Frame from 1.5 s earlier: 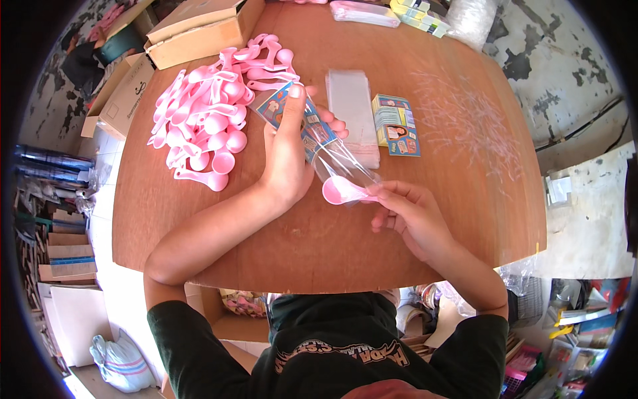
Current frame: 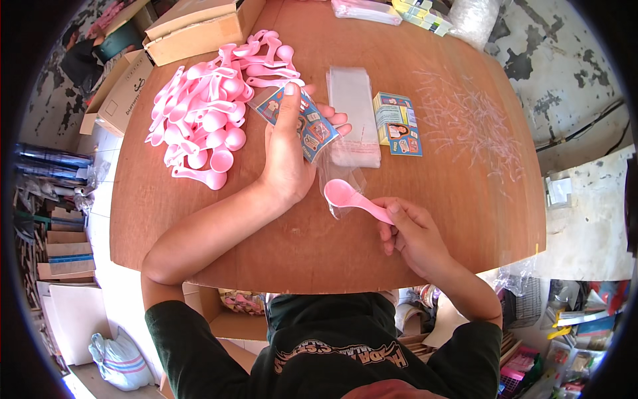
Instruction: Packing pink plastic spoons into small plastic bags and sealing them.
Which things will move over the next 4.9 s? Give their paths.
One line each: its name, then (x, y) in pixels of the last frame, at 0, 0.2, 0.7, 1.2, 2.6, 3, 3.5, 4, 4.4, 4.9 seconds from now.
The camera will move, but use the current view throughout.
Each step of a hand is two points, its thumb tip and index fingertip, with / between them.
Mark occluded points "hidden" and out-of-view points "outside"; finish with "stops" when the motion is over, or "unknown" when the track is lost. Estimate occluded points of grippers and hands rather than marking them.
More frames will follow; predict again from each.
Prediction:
pink plastic spoon: (357, 201) (365, 196) (368, 181) (367, 189) (361, 175) (359, 162) (357, 161) (428, 152) (390, 212) (370, 214)
clear plastic bag with printed card: (311, 140) (309, 139) (311, 134) (310, 135) (323, 144) (324, 129) (343, 154) (421, 154) (387, 210) (357, 227)
left hand: (285, 86)/(315, 91) (280, 83)/(310, 90) (282, 83)/(314, 94) (279, 81)/(315, 91) (292, 91)/(328, 95) (324, 106)/(340, 105) (361, 145)/(362, 132) (335, 121)/(351, 180) (394, 186)/(408, 150) (376, 185)/(386, 175)
right hand: (393, 205)/(370, 206) (399, 213)/(377, 202) (399, 203)/(379, 191) (403, 210)/(383, 199) (399, 197)/(383, 190) (390, 196)/(382, 200) (386, 193)/(389, 191) (472, 126)/(471, 127) (415, 147)/(412, 158) (393, 171)/(398, 168)

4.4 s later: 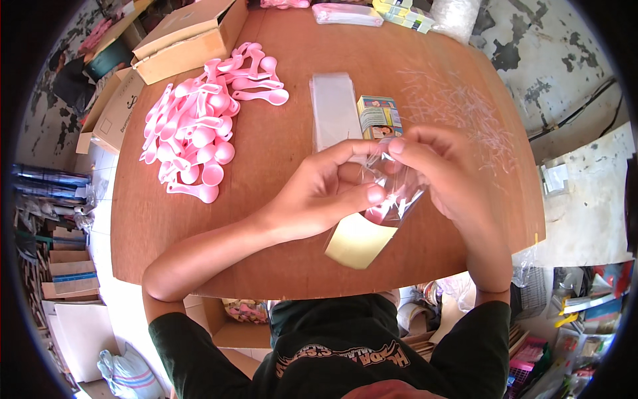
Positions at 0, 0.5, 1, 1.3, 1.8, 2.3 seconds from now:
pink plastic spoon: (375, 214) (359, 217) (360, 227) (361, 222) (360, 214) (364, 220)
clear plastic bag with printed card: (372, 212) (347, 231) (343, 241) (350, 229) (352, 223) (349, 237)
left hand: (374, 189)/(389, 152) (363, 188)/(374, 177) (359, 209)/(370, 197) (359, 202)/(377, 172) (359, 195)/(371, 167) (359, 203)/(375, 169)
right hand: (395, 148)/(394, 160) (379, 173)/(384, 169) (378, 185)/(382, 184) (384, 168)/(386, 169) (408, 164)/(410, 155) (382, 179)/(386, 177)

